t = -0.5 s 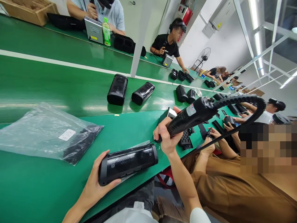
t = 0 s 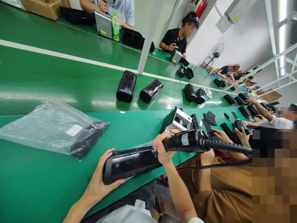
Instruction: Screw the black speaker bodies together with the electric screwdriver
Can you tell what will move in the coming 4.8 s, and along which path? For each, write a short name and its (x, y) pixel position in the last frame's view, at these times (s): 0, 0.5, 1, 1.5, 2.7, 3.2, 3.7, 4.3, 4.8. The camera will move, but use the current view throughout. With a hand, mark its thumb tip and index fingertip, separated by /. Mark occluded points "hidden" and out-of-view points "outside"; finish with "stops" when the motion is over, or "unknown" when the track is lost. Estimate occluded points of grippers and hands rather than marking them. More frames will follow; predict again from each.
black electric screwdriver: (185, 141) (192, 138) (216, 122) (229, 136) (155, 129) hidden hidden (212, 127) (166, 117)
right hand: (155, 140)/(160, 136) (179, 139)/(179, 134) (194, 121)/(199, 122) (171, 140)/(171, 133) (114, 143)/(125, 128) unknown

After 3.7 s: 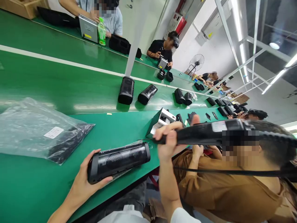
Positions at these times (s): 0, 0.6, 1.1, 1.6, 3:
black electric screwdriver: hidden (187, 121) (137, 102) (124, 103) (223, 127)

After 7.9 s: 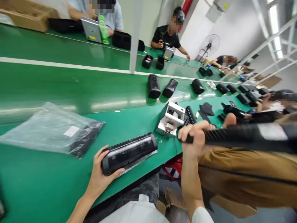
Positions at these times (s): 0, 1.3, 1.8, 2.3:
black electric screwdriver: (246, 137) hidden hidden (191, 178)
black speaker body: (129, 154) (133, 153) (138, 151) (130, 154)
left hand: (120, 165)/(109, 151) (124, 166)/(112, 151) (133, 175)/(118, 152) (123, 169)/(111, 153)

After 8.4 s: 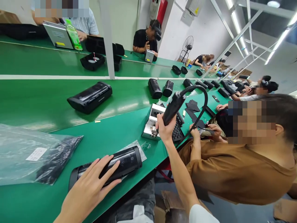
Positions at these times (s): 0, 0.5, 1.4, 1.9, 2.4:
black electric screwdriver: (172, 109) (169, 111) (190, 112) (199, 113) (174, 115)
black speaker body: (107, 170) (106, 171) (106, 169) (106, 168) (105, 176)
right hand: (159, 114)/(165, 114) (139, 120)/(148, 109) unknown

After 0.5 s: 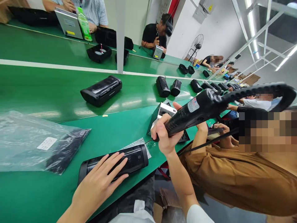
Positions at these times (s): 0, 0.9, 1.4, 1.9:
black electric screwdriver: (191, 113) (209, 115) (217, 116) (187, 116)

